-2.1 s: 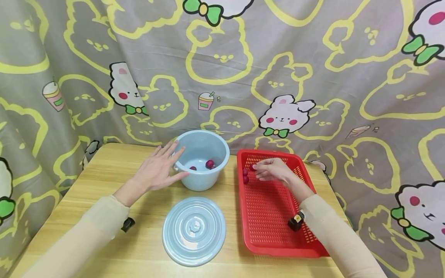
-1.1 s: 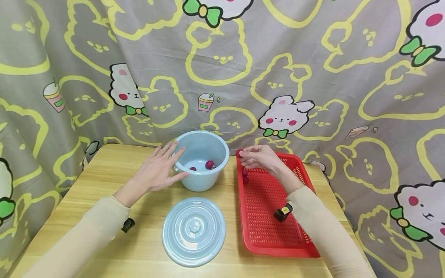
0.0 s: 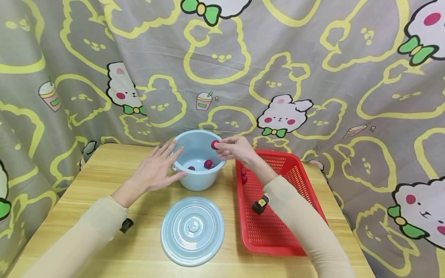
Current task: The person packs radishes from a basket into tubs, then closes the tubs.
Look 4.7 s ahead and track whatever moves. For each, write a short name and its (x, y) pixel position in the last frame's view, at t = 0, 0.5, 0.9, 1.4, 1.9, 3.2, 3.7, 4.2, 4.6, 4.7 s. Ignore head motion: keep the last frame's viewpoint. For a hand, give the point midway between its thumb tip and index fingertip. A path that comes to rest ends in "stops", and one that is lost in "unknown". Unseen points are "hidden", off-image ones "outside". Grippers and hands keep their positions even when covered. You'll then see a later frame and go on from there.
right hand: (216, 146) (210, 147) (208, 149) (209, 148) (211, 149) (239, 153) (250, 155) (253, 161) (254, 166) (254, 168)

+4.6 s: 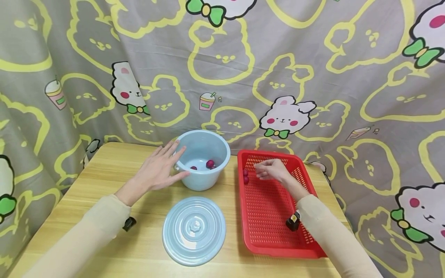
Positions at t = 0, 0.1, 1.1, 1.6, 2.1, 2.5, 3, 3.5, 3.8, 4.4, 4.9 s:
small red radish: (246, 180) (246, 180) (246, 180) (246, 181) (246, 183) (246, 183) (248, 181) (252, 175) (252, 169) (250, 161) (245, 154)
right hand: (256, 167) (256, 168) (249, 177) (247, 179) (245, 181) (245, 182) (247, 181) (252, 174) (253, 169) (252, 160) (245, 153)

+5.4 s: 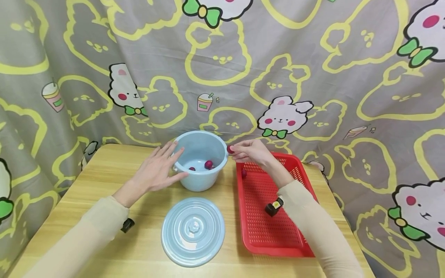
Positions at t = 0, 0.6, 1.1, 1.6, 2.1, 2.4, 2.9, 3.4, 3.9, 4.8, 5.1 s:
small red radish: (230, 150) (218, 148) (212, 148) (210, 148) hidden hidden hidden hidden hidden hidden hidden
right hand: (231, 149) (219, 148) (212, 149) (210, 149) (212, 148) (214, 148) (225, 146) (236, 148) (241, 154) (246, 165) (248, 168)

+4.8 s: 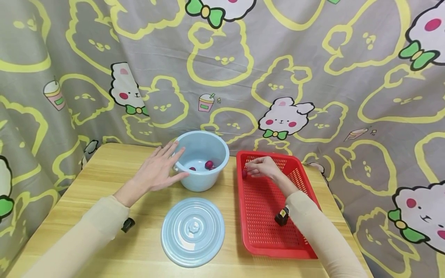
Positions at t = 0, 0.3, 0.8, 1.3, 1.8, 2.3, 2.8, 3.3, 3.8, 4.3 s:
small red radish: (244, 174) (244, 174) (244, 174) (245, 175) (245, 176) (244, 177) (244, 177) (245, 177) (248, 173) (249, 166)
right hand: (247, 166) (248, 168) (248, 171) (245, 174) (244, 174) (242, 176) (242, 176) (245, 175) (248, 171) (250, 165)

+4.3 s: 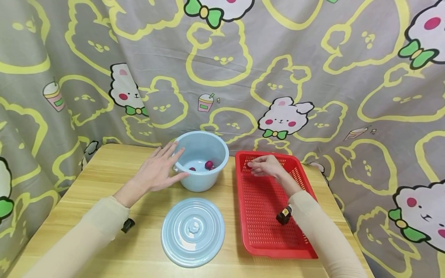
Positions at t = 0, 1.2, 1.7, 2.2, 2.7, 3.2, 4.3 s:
small red radish: (249, 166) (230, 149) (219, 146) (210, 148) (204, 151) (201, 152) hidden
right hand: (250, 165) (231, 149) (220, 147) (210, 148) (203, 152) (201, 153) (208, 158)

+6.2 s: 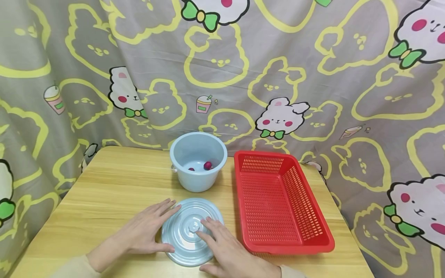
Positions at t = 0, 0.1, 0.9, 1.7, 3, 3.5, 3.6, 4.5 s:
round light blue lid: (193, 231) (193, 231) (190, 230) (189, 228) (185, 230) (182, 228) (181, 226) (180, 213)
left hand: (178, 228) (178, 229) (174, 235) (170, 235) (163, 237) (159, 237) (158, 236) (155, 223)
right hand: (197, 253) (199, 250) (204, 245) (202, 242) (201, 244) (199, 244) (198, 243) (200, 230)

